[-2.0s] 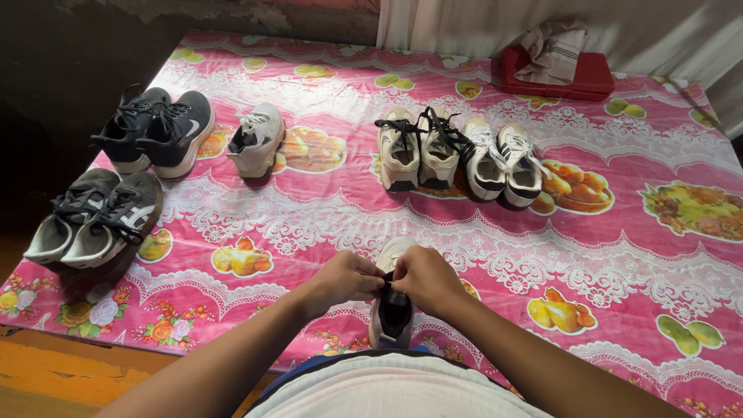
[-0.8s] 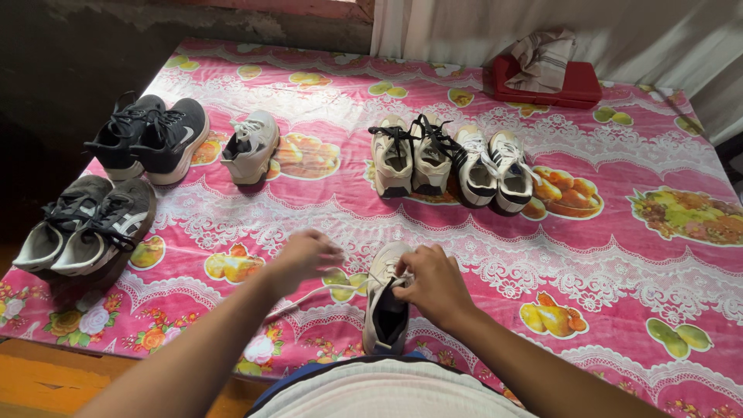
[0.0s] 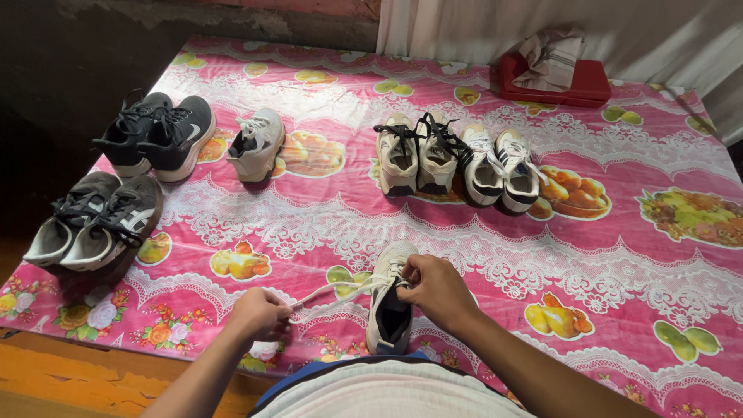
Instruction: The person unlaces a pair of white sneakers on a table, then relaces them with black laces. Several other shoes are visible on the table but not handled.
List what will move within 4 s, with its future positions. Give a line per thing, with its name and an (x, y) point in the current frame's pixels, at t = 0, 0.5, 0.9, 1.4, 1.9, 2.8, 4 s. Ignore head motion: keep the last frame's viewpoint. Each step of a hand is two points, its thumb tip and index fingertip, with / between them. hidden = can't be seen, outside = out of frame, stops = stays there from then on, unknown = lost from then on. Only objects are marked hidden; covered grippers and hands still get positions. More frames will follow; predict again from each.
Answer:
left hand: (288, 309)/(288, 314) (276, 292)/(269, 296) (308, 199)/(304, 192) (407, 256)/(416, 250) (409, 290)/(406, 283) (414, 299)/(407, 291) (394, 294)/(382, 279)
right hand: (398, 292)/(408, 282) (396, 300)/(408, 268) (408, 294)/(411, 293) (424, 285)/(416, 288) (422, 288)/(416, 293) (424, 290)/(415, 295) (530, 292)/(523, 298)

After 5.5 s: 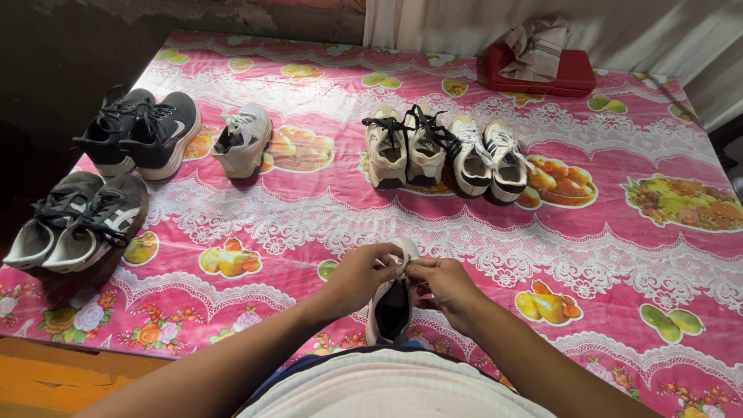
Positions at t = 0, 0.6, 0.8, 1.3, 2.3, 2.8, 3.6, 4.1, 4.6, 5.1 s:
left hand: (398, 271)/(400, 263) (397, 277)/(393, 271) (391, 272)/(388, 269) (389, 271)/(384, 264) (350, 272)/(340, 269) (374, 283)/(377, 267) (379, 286)/(380, 281) (389, 238)/(398, 250) (401, 250)/(416, 255) (405, 253)/(406, 258)
right hand: (407, 268)/(403, 276) (406, 265)/(407, 272) (399, 273)/(399, 286) (411, 271)/(409, 269) (457, 299)/(459, 303) (409, 292)/(406, 263) (416, 289)/(418, 290) (435, 252)/(422, 267) (418, 267)/(407, 264) (417, 266)/(410, 263)

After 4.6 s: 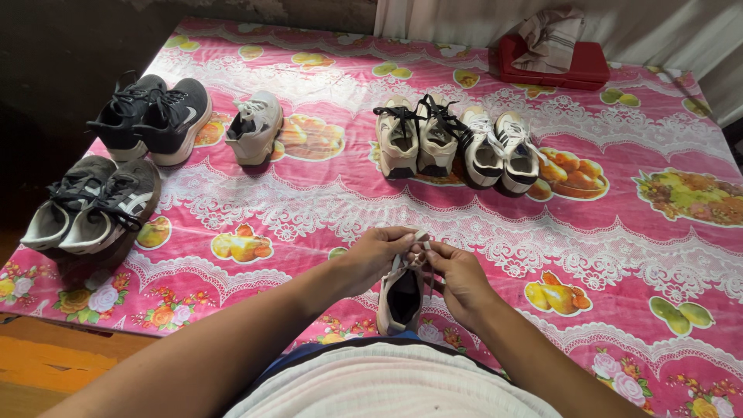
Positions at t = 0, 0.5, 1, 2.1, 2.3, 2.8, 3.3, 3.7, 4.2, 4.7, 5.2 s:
white sneaker with white laces: (402, 286) (403, 286) (404, 286) (408, 286) (408, 285) (411, 280) (409, 284) (412, 278) (423, 281) (365, 227) (293, 176)
left hand: (412, 234)/(427, 239) (415, 237)/(416, 242) (421, 252)/(419, 245) (410, 246)/(412, 252) (409, 239)/(408, 250) (381, 238)/(388, 252) (370, 248)/(375, 252) (381, 251)/(387, 253) (414, 309)/(395, 264) (350, 240)/(328, 207) (292, 185)/(264, 162)
right hand: (428, 252)/(417, 248) (427, 249)/(420, 247) (431, 244)/(428, 253) (415, 250)/(420, 244) (418, 247)/(422, 246) (445, 265)/(442, 270) (447, 276)/(444, 275) (414, 286)/(423, 274) (427, 293)/(425, 293) (388, 237)/(382, 238) (416, 275)/(407, 274)

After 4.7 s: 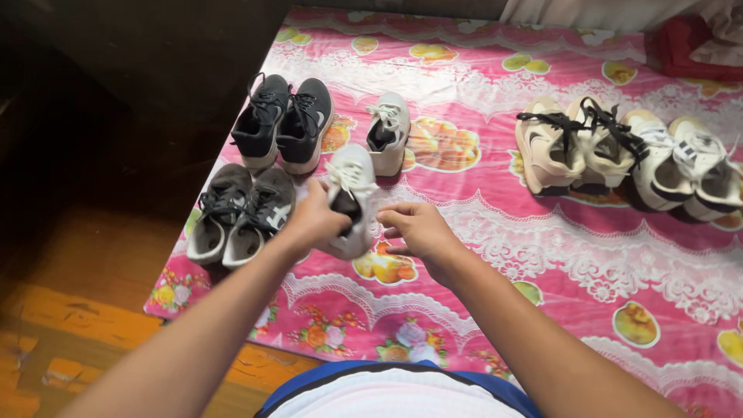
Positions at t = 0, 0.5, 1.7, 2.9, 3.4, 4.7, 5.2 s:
white sneaker with white laces: (349, 200) (286, 152) (205, 115) stops
cream sneaker with black laces: (548, 145) (548, 145) (406, 137) (364, 248) (355, 249) stops
cream sneaker with black laces: (601, 143) (601, 143) (450, 133) (428, 260) (420, 267) (420, 262) (421, 260)
left hand: (347, 223)/(325, 190) (290, 168)/(262, 146) (416, 185)/(426, 154) (368, 299)/(363, 296) (341, 292)/(344, 287) (412, 260)/(406, 236) (415, 255)/(418, 236)
right hand: (382, 218)/(378, 219) (411, 255)/(403, 255) (461, 166)/(459, 138) (457, 315)/(440, 300) (420, 310)/(418, 292) (618, 144)/(608, 149) (508, 207)/(497, 194)

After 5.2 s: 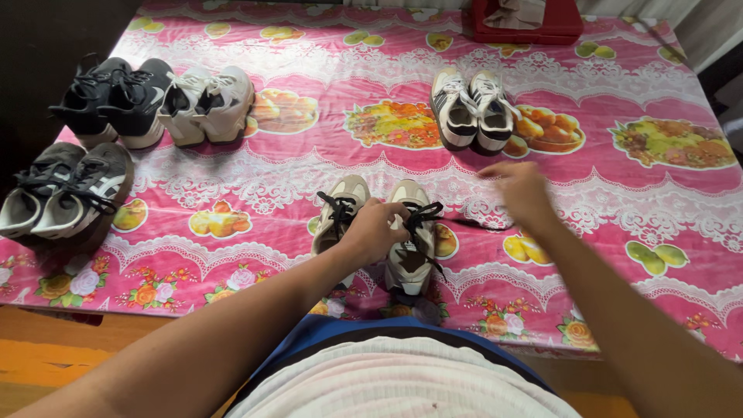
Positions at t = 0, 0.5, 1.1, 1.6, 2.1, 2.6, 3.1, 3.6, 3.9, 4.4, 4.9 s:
left hand: (406, 238)/(407, 219) (406, 244)/(406, 224) (407, 244)/(405, 231) (410, 234)/(409, 223) (427, 200)/(420, 222) (356, 86)/(362, 95) (311, 138)/(308, 146) (411, 241)/(401, 217) (404, 238)/(391, 215) (391, 236)/(410, 216) (401, 196)/(406, 204)
right hand: (493, 185)/(482, 173) (429, 232)/(427, 223) (436, 198)/(453, 191) (441, 217)/(441, 209) (439, 224)/(435, 228) (419, 204)/(420, 201) (482, 160)/(471, 173) (425, 240)/(436, 227) (418, 232)/(428, 218) (436, 230)/(446, 226) (439, 230)/(447, 222)

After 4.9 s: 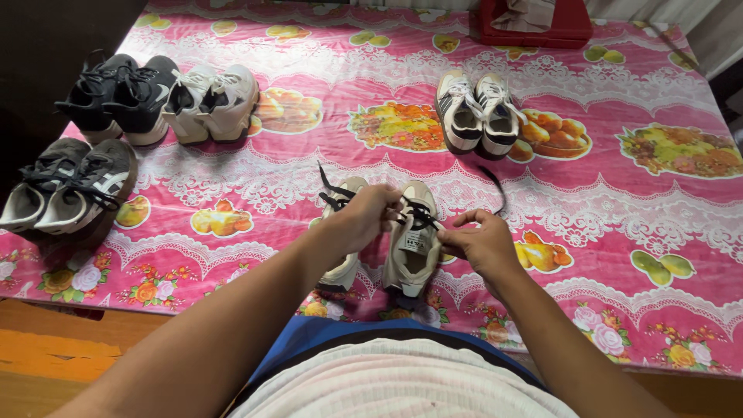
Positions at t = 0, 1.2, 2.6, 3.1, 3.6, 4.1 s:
left hand: (407, 197)/(411, 204) (367, 142)/(366, 146) (347, 124)/(343, 127) (408, 244)/(410, 220) (400, 239)/(396, 228) (402, 239)/(398, 228)
right hand: (443, 232)/(452, 224) (439, 234)/(447, 224) (426, 241)/(418, 232) (418, 238)/(421, 230) (450, 227)/(451, 223) (423, 226)/(428, 223)

